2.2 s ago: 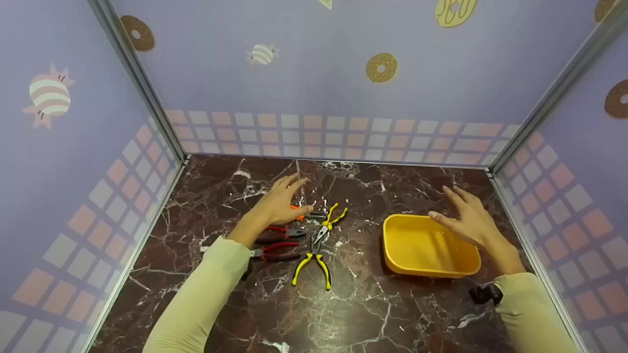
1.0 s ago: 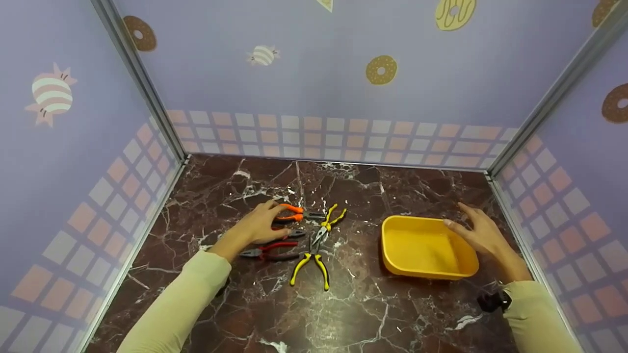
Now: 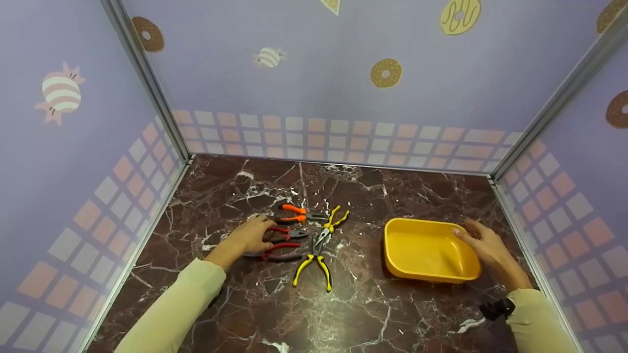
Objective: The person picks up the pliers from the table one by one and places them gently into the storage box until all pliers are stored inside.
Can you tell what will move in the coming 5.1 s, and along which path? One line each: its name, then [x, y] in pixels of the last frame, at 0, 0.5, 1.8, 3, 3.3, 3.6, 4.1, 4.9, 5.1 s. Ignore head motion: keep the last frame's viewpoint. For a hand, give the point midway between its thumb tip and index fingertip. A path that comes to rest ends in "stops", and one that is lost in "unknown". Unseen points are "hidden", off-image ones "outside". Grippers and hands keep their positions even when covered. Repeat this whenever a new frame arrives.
yellow plastic storage box: [431, 250] [431, 250] [415, 243] [403, 240] stops
right hand: [456, 220] [457, 227] [448, 225] [435, 223] stops

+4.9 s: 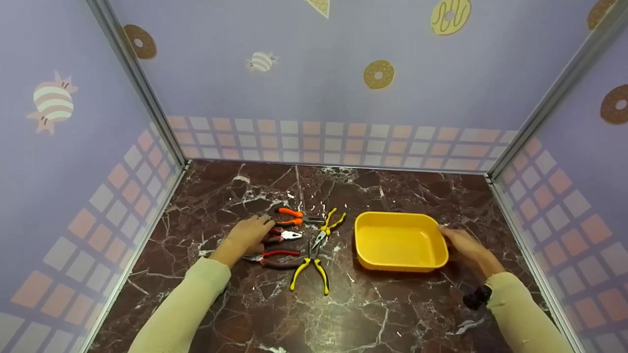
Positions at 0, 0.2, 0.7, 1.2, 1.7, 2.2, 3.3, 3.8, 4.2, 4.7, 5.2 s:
red and black combination pliers: [280, 235] [279, 236] [278, 230] [278, 227] [285, 227] [291, 225] [296, 223] [298, 224] [301, 226] [308, 226] [318, 226]
left hand: [269, 234] [268, 233] [263, 228] [265, 226] [271, 225] [277, 223] [284, 222] [286, 223] [288, 223] [293, 223] [304, 221]

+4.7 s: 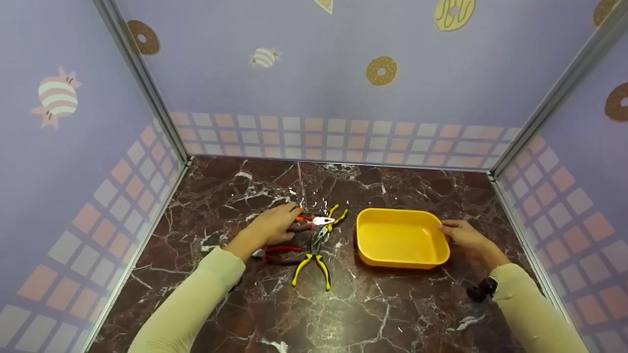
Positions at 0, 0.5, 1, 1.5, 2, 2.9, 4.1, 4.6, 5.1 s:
red and black combination pliers: [310, 223] [320, 222] [326, 219] [334, 215] [340, 218] [342, 218] [352, 221] [356, 224] [362, 225]
left hand: [295, 219] [306, 217] [312, 216] [319, 213] [326, 215] [327, 215] [338, 218] [342, 220] [348, 220]

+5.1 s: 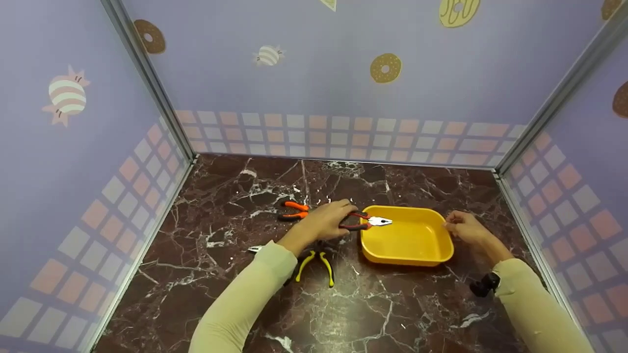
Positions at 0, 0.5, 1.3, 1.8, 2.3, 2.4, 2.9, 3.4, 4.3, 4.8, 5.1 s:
red and black combination pliers: [365, 222] [374, 215] [387, 214] [392, 216] [396, 217] [397, 218] [401, 219] [402, 220] [402, 228] [404, 235] [404, 238]
left hand: [351, 217] [358, 212] [373, 214] [377, 215] [380, 216] [381, 217] [386, 217] [388, 219] [388, 226] [388, 232] [388, 235]

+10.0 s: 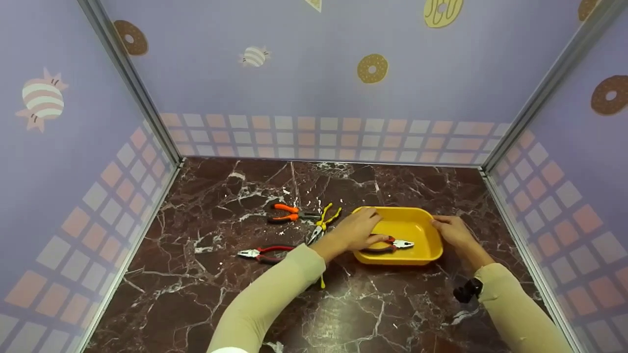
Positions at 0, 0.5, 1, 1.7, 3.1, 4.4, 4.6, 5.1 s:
left hand: [381, 224] [367, 220] [354, 217] [335, 203] [300, 200] [286, 210] stops

